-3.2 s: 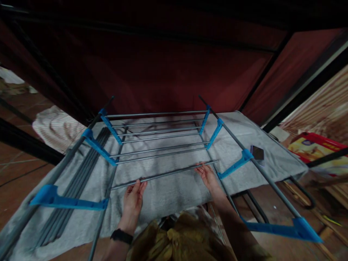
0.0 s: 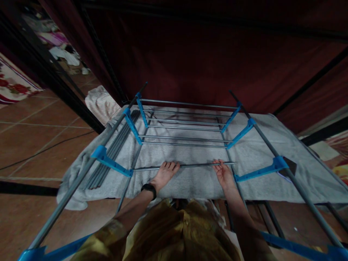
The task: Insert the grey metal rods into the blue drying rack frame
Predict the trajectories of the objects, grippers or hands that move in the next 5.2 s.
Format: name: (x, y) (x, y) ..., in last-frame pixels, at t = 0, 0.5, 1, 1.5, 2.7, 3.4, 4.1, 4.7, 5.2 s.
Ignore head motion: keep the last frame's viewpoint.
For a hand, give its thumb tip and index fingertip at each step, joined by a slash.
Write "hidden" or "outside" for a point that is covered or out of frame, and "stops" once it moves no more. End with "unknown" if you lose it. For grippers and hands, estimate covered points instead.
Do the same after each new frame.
grey metal rod: (184, 166) (184, 166) (185, 166) (183, 165) (183, 166) (183, 165) (181, 164) (183, 162) (190, 160)
right hand: (221, 162)/(221, 162) (222, 162)/(222, 163) (221, 162)/(222, 162) (222, 162)/(221, 161) (222, 163)/(222, 161) (224, 164)/(224, 163) (223, 163)/(223, 162) (230, 157)/(230, 157) (244, 152)/(241, 153)

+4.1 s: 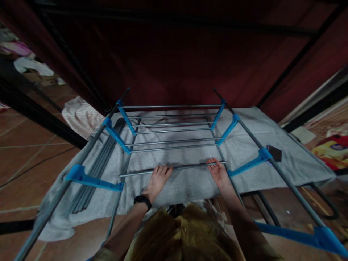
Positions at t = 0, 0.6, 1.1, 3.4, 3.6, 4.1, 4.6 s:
grey metal rod: (174, 168) (175, 166) (181, 164) (183, 185) (183, 184) (184, 176) (180, 171)
left hand: (165, 174)/(171, 169) (165, 173)/(171, 166) (166, 171)/(168, 165) (126, 220)/(126, 218) (132, 215)/(129, 214) (141, 192)/(137, 193) (144, 180)/(140, 179)
right hand: (215, 161)/(215, 160) (221, 155)/(221, 155) (232, 148)/(230, 150) (224, 154)/(225, 154) (224, 158)/(225, 157) (223, 162)/(224, 160) (220, 163)/(221, 161)

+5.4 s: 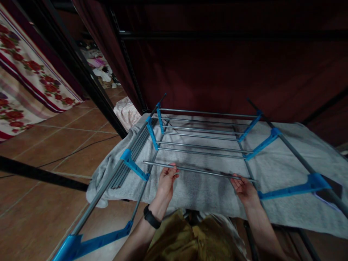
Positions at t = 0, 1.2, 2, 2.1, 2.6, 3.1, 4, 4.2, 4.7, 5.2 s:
grey metal rod: (196, 170) (182, 163) (165, 156) (163, 155) (156, 144) (168, 129) (216, 136) (210, 155) (199, 174) (194, 181)
left hand: (177, 167)/(175, 166) (192, 167)/(189, 164) (191, 164)/(184, 158) (192, 165)/(185, 158) (198, 170)/(193, 161) (198, 174)/(197, 166) (184, 174)/(187, 169) (182, 177)/(185, 172) (174, 185)/(180, 180) (170, 189)/(177, 183)
right hand: (239, 179)/(240, 176) (230, 178)/(233, 177) (227, 186)/(229, 184) (225, 186)/(225, 184) (211, 188)/(210, 185) (202, 193)/(201, 187) (218, 182)/(216, 180) (222, 178)/(220, 176) (229, 176)/(228, 173) (239, 175)/(240, 174)

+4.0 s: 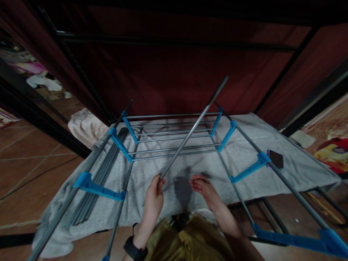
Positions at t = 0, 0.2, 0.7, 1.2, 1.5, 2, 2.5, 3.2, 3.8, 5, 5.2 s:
grey metal rod: (188, 137) (185, 156) (179, 176) (175, 185) (174, 187) (173, 188) (174, 189) (185, 183) (184, 180) (181, 174) (181, 175)
left hand: (161, 183)/(164, 176) (160, 185)/(164, 179) (155, 196)/(161, 188) (151, 202)/(158, 193) (148, 205)/(157, 195) (144, 209)/(155, 196) (145, 206)/(154, 196) (142, 201)/(145, 196) (140, 197)/(141, 192) (141, 179)/(137, 181) (144, 179)/(141, 182)
right hand: (195, 180)/(194, 178) (198, 175)/(198, 174) (204, 171)/(203, 169) (213, 168)/(214, 166) (215, 168)/(217, 168) (216, 171)/(219, 173) (218, 172)/(220, 175) (221, 171)/(223, 173) (222, 170)/(223, 170) (219, 170)/(220, 169) (218, 169)/(219, 169)

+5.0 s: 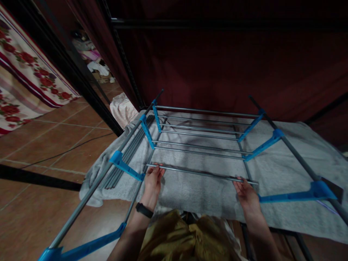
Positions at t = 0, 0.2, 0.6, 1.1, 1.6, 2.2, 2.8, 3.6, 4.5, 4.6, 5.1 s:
left hand: (159, 167)/(157, 168) (163, 168)/(160, 170) (165, 168)/(162, 172) (164, 168)/(161, 170) (170, 168)/(169, 166) (170, 167)/(168, 170) (171, 168)/(169, 169) (171, 169)/(172, 169) (178, 174)/(184, 169) stops
right hand: (242, 181)/(243, 180) (241, 180)/(242, 180) (240, 180)/(242, 183) (242, 175)/(243, 178) (241, 173)/(242, 177) (242, 175)/(242, 178) stops

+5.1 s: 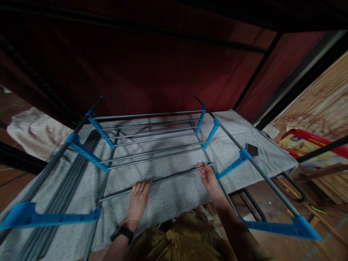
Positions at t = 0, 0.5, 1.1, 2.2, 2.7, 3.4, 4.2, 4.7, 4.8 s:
grey metal rod: (160, 180) (163, 180) (169, 180) (167, 182) (163, 182) stops
right hand: (204, 164)/(204, 165) (205, 164)/(207, 164) (206, 167)/(207, 165) (200, 170)/(199, 167) stops

